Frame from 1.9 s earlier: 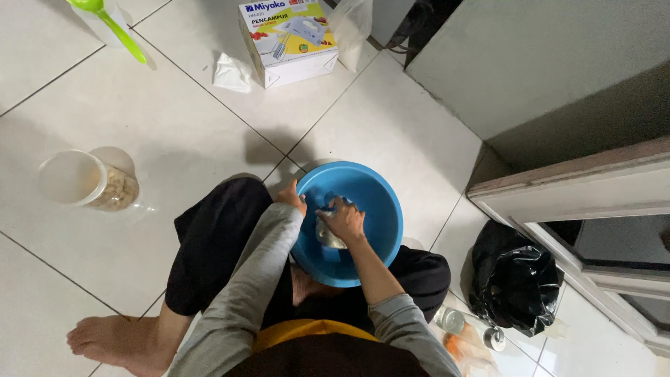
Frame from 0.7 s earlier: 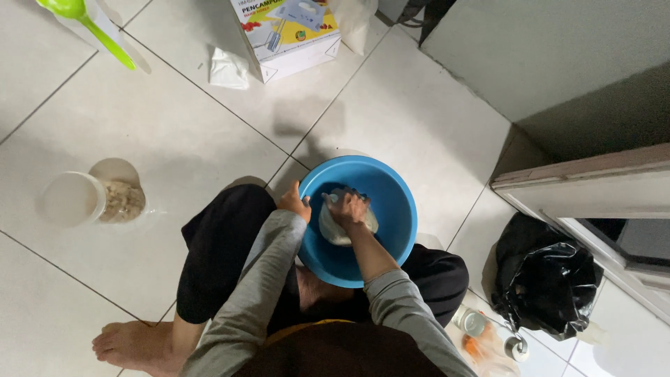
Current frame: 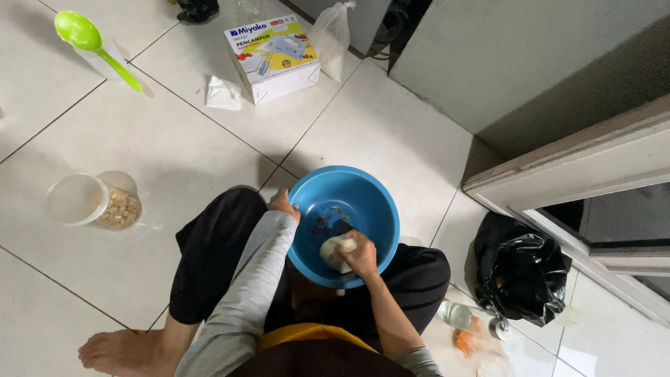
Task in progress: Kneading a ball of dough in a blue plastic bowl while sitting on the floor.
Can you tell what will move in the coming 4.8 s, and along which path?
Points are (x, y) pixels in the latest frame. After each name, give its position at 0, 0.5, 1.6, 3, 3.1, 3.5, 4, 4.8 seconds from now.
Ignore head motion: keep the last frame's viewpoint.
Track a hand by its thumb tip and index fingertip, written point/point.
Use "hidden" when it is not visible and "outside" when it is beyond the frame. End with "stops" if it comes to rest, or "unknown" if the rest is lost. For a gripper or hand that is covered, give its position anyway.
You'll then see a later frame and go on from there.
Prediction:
ball of white dough: (339, 252) (329, 228) (327, 235) (340, 240) (335, 236) (328, 242) (320, 229) (326, 238)
left hand: (296, 202)/(286, 188) (295, 203)/(286, 190) (306, 198)/(292, 191) (283, 191)/(280, 199) (296, 207)/(288, 193) (306, 195)/(296, 181) (308, 191)/(303, 180) (301, 194)/(292, 180)
right hand: (332, 247)/(343, 236) (330, 223)/(339, 219) (306, 238)/(311, 226) (379, 221)/(367, 229) (370, 213)/(362, 224) (320, 235)/(332, 239) (307, 205)/(319, 209) (309, 224)/(314, 223)

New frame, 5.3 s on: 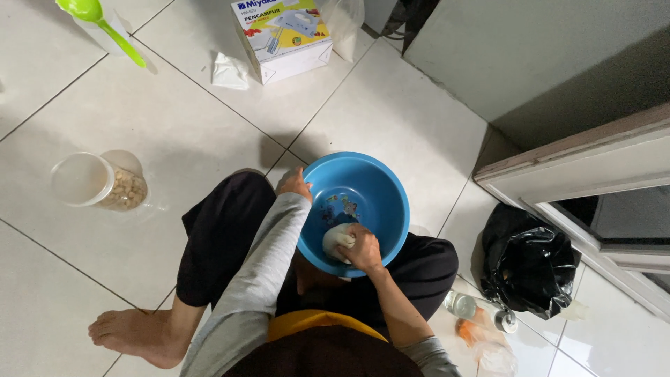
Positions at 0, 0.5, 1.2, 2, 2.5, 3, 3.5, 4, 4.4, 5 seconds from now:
ball of white dough: (341, 242) (350, 205) (329, 217) (344, 209) (327, 223) (363, 211) (345, 209) (328, 215) (338, 233) (338, 203)
right hand: (338, 248)/(348, 235) (344, 222)/(354, 212) (335, 185)/(340, 203) (344, 187)/(357, 180) (304, 233)/(308, 219) (379, 207)/(389, 211) (345, 234)/(342, 230) (310, 196)/(317, 193) (335, 247)/(349, 229) (328, 177)/(337, 181)

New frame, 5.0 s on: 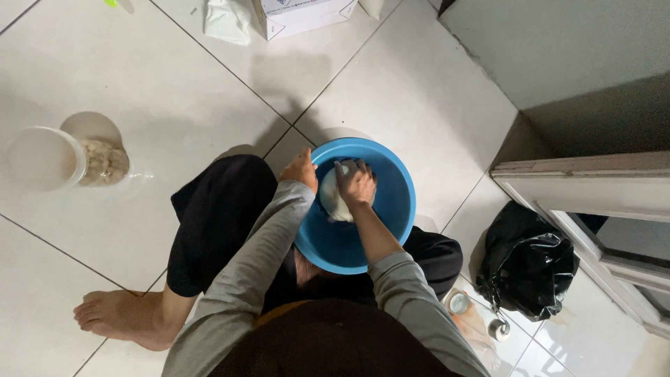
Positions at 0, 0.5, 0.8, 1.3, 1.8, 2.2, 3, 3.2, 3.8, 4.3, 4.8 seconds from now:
ball of white dough: (343, 193) (331, 224) (355, 227) (338, 213) (359, 220) (347, 196) (337, 215) (336, 228) (338, 210) (341, 202) (344, 201)
right hand: (334, 164)/(344, 167) (304, 237)/(311, 230) (360, 226)/(372, 209) (326, 202)/(330, 186) (364, 216)/(381, 203) (331, 226)/(333, 203) (325, 198)/(330, 196) (319, 238)/(326, 229) (323, 191)/(329, 190) (329, 171)/(335, 175) (334, 170)/(339, 172)

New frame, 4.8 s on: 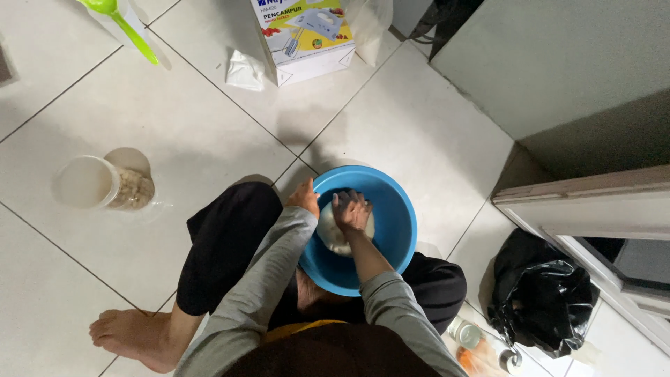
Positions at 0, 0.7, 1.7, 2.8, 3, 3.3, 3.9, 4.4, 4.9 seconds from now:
ball of white dough: (343, 226) (344, 252) (344, 223) (337, 254) (338, 245) (342, 233) (349, 223) (345, 246) (342, 235)
left hand: (317, 194)/(310, 181) (318, 195)/(310, 182) (326, 186)/(318, 179) (357, 179)/(340, 173) (356, 176)/(338, 175) (355, 177)/(335, 178) (327, 186)/(314, 177) (336, 177)/(322, 173) (353, 175)/(334, 174)
right hand: (334, 196)/(339, 199) (333, 260)/(338, 239) (328, 208)/(336, 199) (329, 268)/(331, 253) (321, 246)/(328, 235) (336, 211)/(333, 204) (327, 202)/(342, 197) (337, 246)/(349, 254) (336, 240)/(336, 227)

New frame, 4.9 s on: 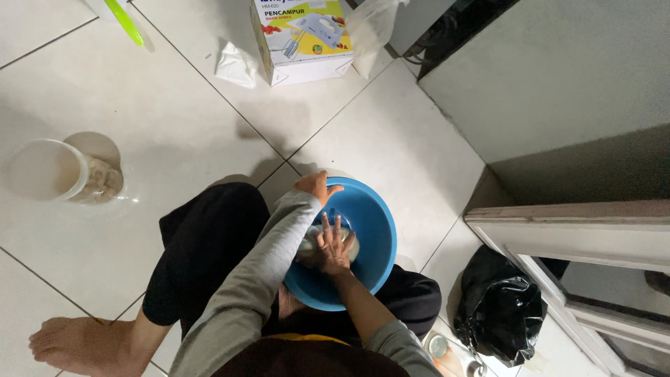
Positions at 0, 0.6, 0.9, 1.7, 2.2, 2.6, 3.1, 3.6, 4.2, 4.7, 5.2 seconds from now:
ball of white dough: (327, 245) (342, 220) (340, 224) (329, 260) (333, 234) (335, 229) (345, 244) (339, 264) (338, 240) (343, 217) (343, 220)
blue plastic bowl: (335, 243) (348, 238) (350, 234) (339, 236) (341, 235) (347, 236) (350, 232) (344, 237) (342, 233) (346, 228) (354, 232)
left hand: (342, 186)/(322, 183) (327, 189)/(314, 181) (322, 189)/(308, 180) (339, 180)/(324, 178) (336, 180)/(323, 174) (313, 195)/(300, 190) (307, 199)/(296, 189) (340, 185)/(330, 172) (334, 180)/(325, 171) (330, 176)/(322, 168) (310, 204)/(296, 197)
right hand: (320, 250)/(322, 236) (321, 203)/(334, 199) (319, 208)/(333, 204) (314, 267)/(317, 243) (319, 212)/(331, 215) (333, 204)/(338, 207) (337, 238)/(336, 220) (337, 288)/(343, 263) (323, 235)/(328, 225) (337, 190)/(341, 198) (318, 200)/(326, 198)

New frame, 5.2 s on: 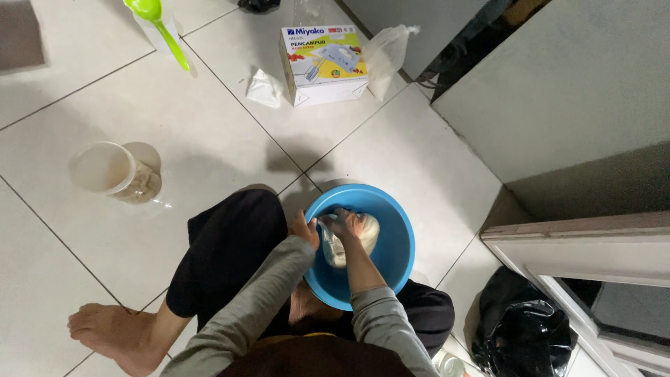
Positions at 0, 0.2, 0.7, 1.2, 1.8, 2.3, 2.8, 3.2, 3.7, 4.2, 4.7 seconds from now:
ball of white dough: (348, 237) (352, 249) (352, 269) (349, 263) (351, 242) (348, 253) (348, 250) (347, 240) (338, 242) (340, 275) (338, 262)
blue plastic bowl: (356, 246) (358, 251) (350, 248) (351, 253) (353, 252) (352, 263) (352, 252) (352, 248) (355, 246) (355, 249) (351, 251)
left hand: (314, 217)/(301, 211) (319, 220)/(307, 208) (343, 195)/(333, 188) (341, 202)/(331, 197) (335, 204)/(323, 200) (314, 223)/(302, 218) (334, 207)/(326, 190) (329, 201)/(322, 190) (329, 200)/(323, 194) (327, 202)/(323, 199) (324, 203)/(322, 198)
right hand: (323, 216)/(332, 216) (324, 235)/(338, 229) (342, 289)/(342, 272) (330, 263)/(334, 255) (333, 208)/(340, 221) (335, 245)/(334, 235) (371, 251)/(372, 240) (375, 213)/(374, 230) (316, 230)/(327, 215) (326, 278)/(343, 283) (319, 250)/(331, 253)

